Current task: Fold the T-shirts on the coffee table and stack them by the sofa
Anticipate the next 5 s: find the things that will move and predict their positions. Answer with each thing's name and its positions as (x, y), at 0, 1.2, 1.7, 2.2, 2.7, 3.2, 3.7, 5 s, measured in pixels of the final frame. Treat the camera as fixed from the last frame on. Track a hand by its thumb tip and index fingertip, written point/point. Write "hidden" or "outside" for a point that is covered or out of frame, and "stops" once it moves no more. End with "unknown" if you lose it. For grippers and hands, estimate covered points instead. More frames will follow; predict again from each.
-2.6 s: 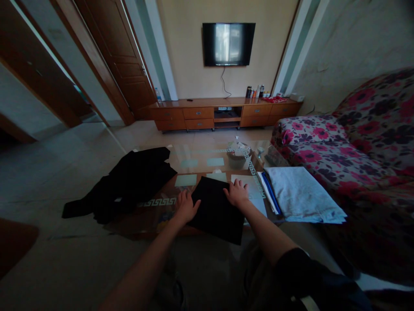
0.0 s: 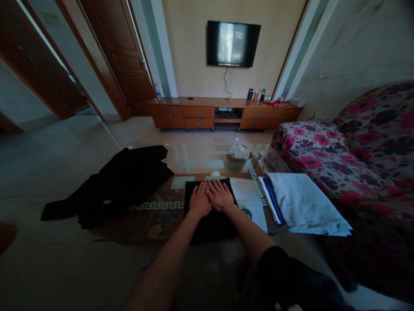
folded black T-shirt: (211, 210) (211, 209) (211, 196) (211, 198) (210, 198) (210, 199) (212, 202) (302, 199)
left hand: (211, 198)/(211, 184) (212, 219)/(210, 204) (212, 210)/(212, 198) (203, 211)/(199, 197) (215, 233)/(221, 212) (212, 218)/(213, 206) (225, 231)/(224, 230) (235, 293)/(229, 288)
right hand: (208, 193)/(209, 183) (218, 215)/(218, 201) (213, 205)/(215, 193) (219, 204)/(225, 190) (228, 208)/(234, 205) (228, 196)/(225, 199) (224, 202)/(224, 200) (329, 212)/(328, 205)

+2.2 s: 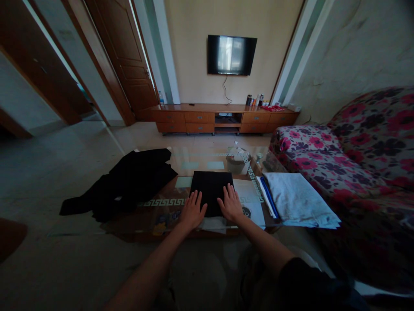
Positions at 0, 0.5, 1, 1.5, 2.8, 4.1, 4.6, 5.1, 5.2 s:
folded black T-shirt: (212, 192) (211, 192) (211, 191) (213, 193) (291, 191) hidden (301, 193) stops
left hand: (205, 204)/(201, 193) (215, 223)/(220, 204) (213, 209)/(214, 199) (224, 219)/(224, 219) (233, 272)/(228, 270) (232, 274)/(227, 273) (232, 276)/(227, 274) (232, 275)/(227, 272) (232, 272)/(226, 270)
right hand: (218, 198)/(225, 186) (227, 202)/(233, 200) (227, 190)/(224, 193) (223, 195)/(223, 194) (316, 204)/(315, 197) unknown

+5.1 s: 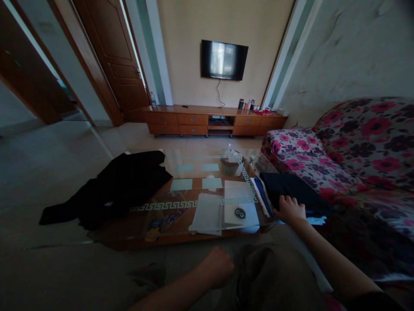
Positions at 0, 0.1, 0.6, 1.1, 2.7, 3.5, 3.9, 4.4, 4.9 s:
black T-shirt with white trim and red print: (131, 180) (131, 180) (131, 180) (131, 180) (216, 200) (207, 207) (209, 203) (209, 193) (206, 202)
left hand: (231, 276)/(225, 274) (231, 273)/(225, 271) (192, 200)/(190, 203) (142, 198)/(135, 196) (208, 200)/(209, 202) (204, 192)/(205, 184) (193, 190)/(192, 183) (164, 184)/(161, 178) (194, 193)/(196, 182)
right hand: (276, 208)/(281, 201) (277, 208)/(280, 201) (268, 200)/(269, 199) (228, 201)/(231, 198) unknown

